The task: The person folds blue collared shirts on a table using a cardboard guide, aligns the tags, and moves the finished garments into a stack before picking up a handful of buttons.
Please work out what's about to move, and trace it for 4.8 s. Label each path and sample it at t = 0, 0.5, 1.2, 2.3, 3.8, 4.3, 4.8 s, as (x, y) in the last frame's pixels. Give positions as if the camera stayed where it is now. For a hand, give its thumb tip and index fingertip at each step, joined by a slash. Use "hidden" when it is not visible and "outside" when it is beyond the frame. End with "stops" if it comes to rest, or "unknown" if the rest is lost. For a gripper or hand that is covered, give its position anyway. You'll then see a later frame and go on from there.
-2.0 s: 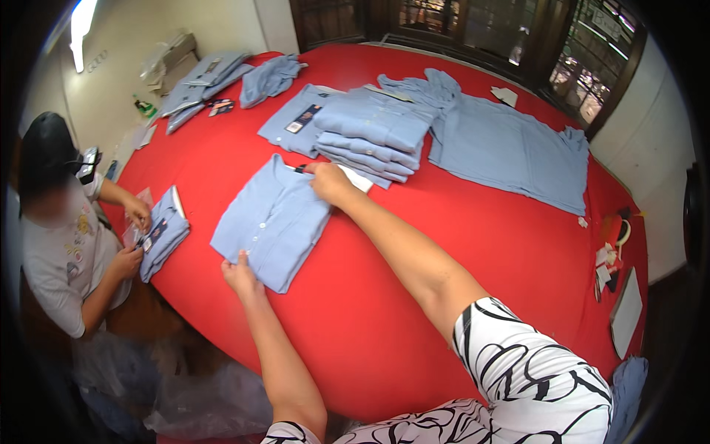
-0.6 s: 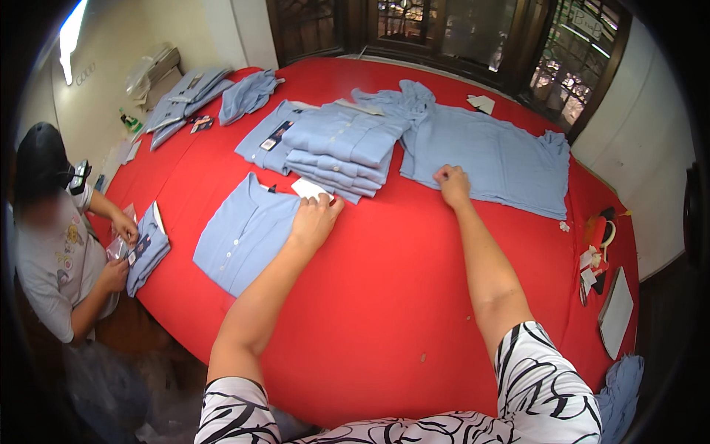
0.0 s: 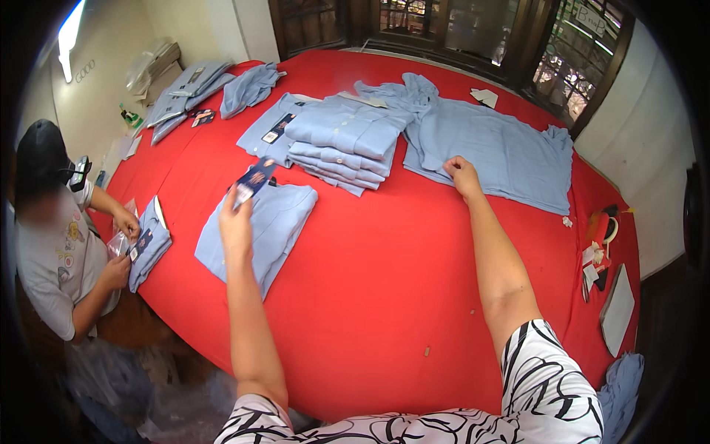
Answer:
navy hang tag: (254, 181) (247, 216) stops
light blue shirt: (491, 152) (494, 203) (493, 348) outside (442, 354) (431, 356) (416, 346)
left hand: (249, 200)/(237, 185) (318, 292)/(315, 284) (475, 414)/(486, 398) (115, 425)/(117, 401) (311, 398)/(299, 399) (299, 390)/(276, 374) (255, 378)/(255, 372)
right hand: (444, 164)/(445, 167) (453, 289)/(455, 292) (497, 298)/(506, 279) outside (516, 425)/(525, 418) (507, 403)/(512, 394) (465, 359)/(467, 353)

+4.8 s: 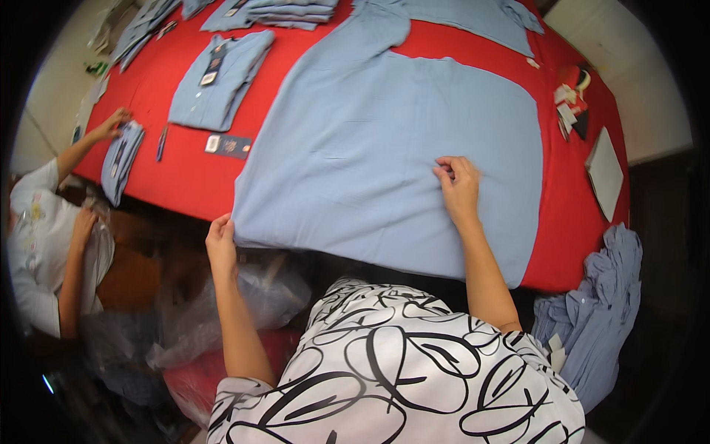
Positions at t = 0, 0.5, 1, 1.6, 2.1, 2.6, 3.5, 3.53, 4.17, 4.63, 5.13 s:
light blue shirt: (388, 166) (398, 160) (409, 163) (416, 152) (401, 145) (385, 147) (385, 147) (385, 147) (386, 148) (343, 146) (374, 174)
cardboard sheet: (605, 173) (605, 173) (605, 173) (605, 167) (606, 124) (312, 129) (302, 146) (303, 145) (296, 153) stops
left hand: (229, 221)/(230, 217) (279, 104)/(271, 97) (268, 92)/(268, 79) (271, 89)/(267, 80) (274, 97)/(275, 88) (244, 183)/(232, 168) (308, 156)/(299, 136) (309, 154)/(298, 132) (323, 154)/(295, 125) (315, 160)/(287, 130) (300, 165)/(292, 131)
right hand: (440, 168)/(441, 162) (478, 129)/(481, 127) (566, 277)/(566, 295) (584, 163)/(596, 169) (626, 142)/(622, 135) (397, 91)/(391, 89) (378, 104)/(373, 104) (378, 104)/(373, 104) (380, 64)/(384, 52) (301, 83)/(298, 63) (427, 106)/(406, 90)

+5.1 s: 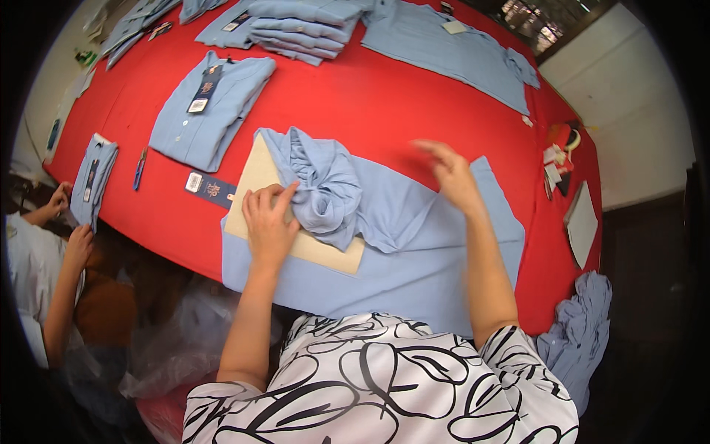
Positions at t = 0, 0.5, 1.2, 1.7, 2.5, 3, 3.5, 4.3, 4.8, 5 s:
light blue shirt: (377, 244) (403, 258) (388, 249) (403, 247) (382, 245) (385, 253) (384, 255) (388, 249) (376, 242) (386, 224)
left hand: (294, 217)/(292, 182) (291, 212)/(290, 201) (292, 220)/(288, 185) (298, 219)/(291, 186) (308, 227)/(299, 205) (289, 218)/(298, 208) (284, 216)/(291, 213) (287, 231)/(287, 204) (270, 175)/(283, 191) (274, 193)/(269, 188)
right hand: (435, 176)/(416, 156) (527, 292)/(533, 283) (509, 239)/(517, 229) (549, 251)/(548, 249) (423, 167)/(431, 154) (295, 361)/(295, 353) (290, 312)/(285, 306) (338, 336)/(350, 321) (340, 228)/(302, 239) (391, 260)/(383, 240)

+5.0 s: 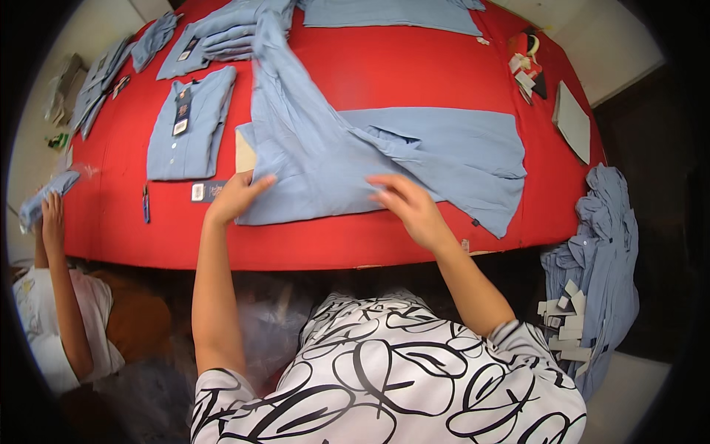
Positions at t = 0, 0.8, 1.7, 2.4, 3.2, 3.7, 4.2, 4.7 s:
light blue shirt: (372, 164) (387, 158) (358, 161) (369, 150) (376, 172) (358, 159) stops
left hand: (265, 179)/(261, 179) (256, 157)/(250, 150) (277, 162)/(260, 149) (259, 166)/(263, 149) (369, 172)/(354, 135) (368, 173)/(350, 133) (369, 156)/(360, 129) (386, 114)/(386, 100)
right hand: (386, 191)/(373, 178) (516, 129)/(518, 132) (304, 62)/(301, 48) (436, 166)/(415, 148) (504, 151)/(520, 144) (453, 142)/(460, 121) (454, 148)/(458, 133) (456, 152)/(462, 155)

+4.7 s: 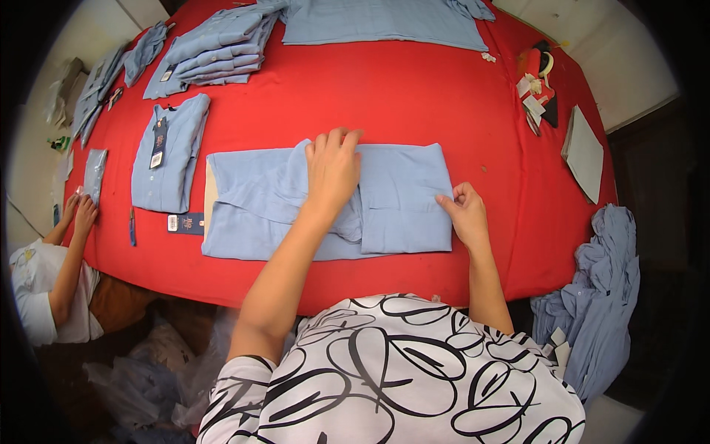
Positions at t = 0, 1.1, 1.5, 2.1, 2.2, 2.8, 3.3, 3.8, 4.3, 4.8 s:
light blue shirt: (331, 202) (278, 203) (316, 198) (358, 180) (358, 180) (362, 182) (362, 181) (352, 220) (343, 211) (344, 215)
cardboard sheet: (210, 194) (213, 193) (257, 216) (333, 248) (332, 248) (349, 253) (344, 252) (313, 260) (338, 146) (336, 148)
left hand: (360, 156)/(361, 139) (223, 214)/(216, 220) (280, 232)/(272, 238) (305, 246)/(304, 245) (292, 232)/(285, 227) (305, 233)/(298, 236) (307, 233)/(289, 225) (225, 229)/(240, 201) (291, 145)/(290, 147) (291, 163)/(296, 146)
right hand: (443, 196)/(450, 199) (358, 182)/(354, 156) (327, 171)/(323, 134) (333, 218)/(323, 196) (365, 207)/(362, 190) (403, 238)/(409, 250) (401, 244)/(420, 225) (458, 254)/(459, 209) (397, 158)/(400, 151) (391, 195)/(390, 161)

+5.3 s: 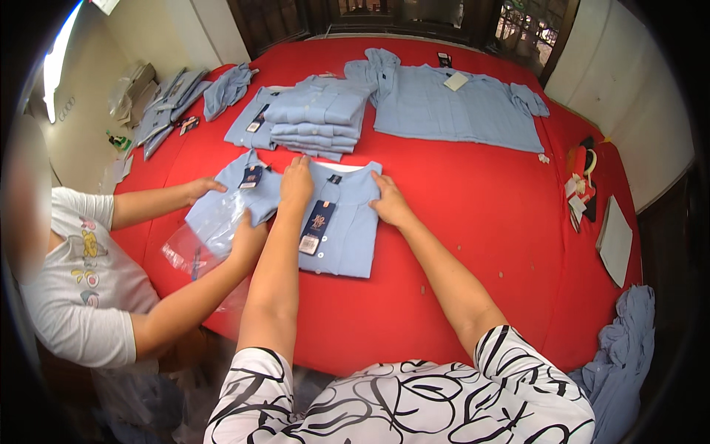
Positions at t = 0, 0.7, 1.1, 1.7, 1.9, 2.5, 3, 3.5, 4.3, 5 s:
light blue shirt: (333, 219) (272, 211) (266, 201) stops
light blue shirt: (455, 109) (460, 108) (462, 177) (483, 316) (469, 326) (450, 272) (442, 292) (450, 294) (440, 278) (414, 274)
cardboard sheet: (338, 168) (272, 161) (281, 150) hidden hidden hidden hidden hidden hidden hidden
cardboard sheet: (616, 241) (616, 241) (616, 241) (616, 241) (616, 241) (616, 241) (616, 241) (616, 241) (611, 242) (621, 177)
left hand: (302, 173)/(306, 158) (244, 172)/(249, 161) (312, 167)/(314, 156) (471, 249)/(461, 241) (416, 265)/(410, 268) (377, 169)/(359, 133) (304, 307)/(292, 291) (307, 252)/(301, 237) (313, 231)/(306, 234) (308, 221)/(297, 220)
right hand: (371, 203)/(374, 171) (398, 123)/(399, 120) (470, 287)/(468, 287) (457, 288)/(477, 275) (460, 307)/(464, 295) (560, 237)/(567, 225) unknown

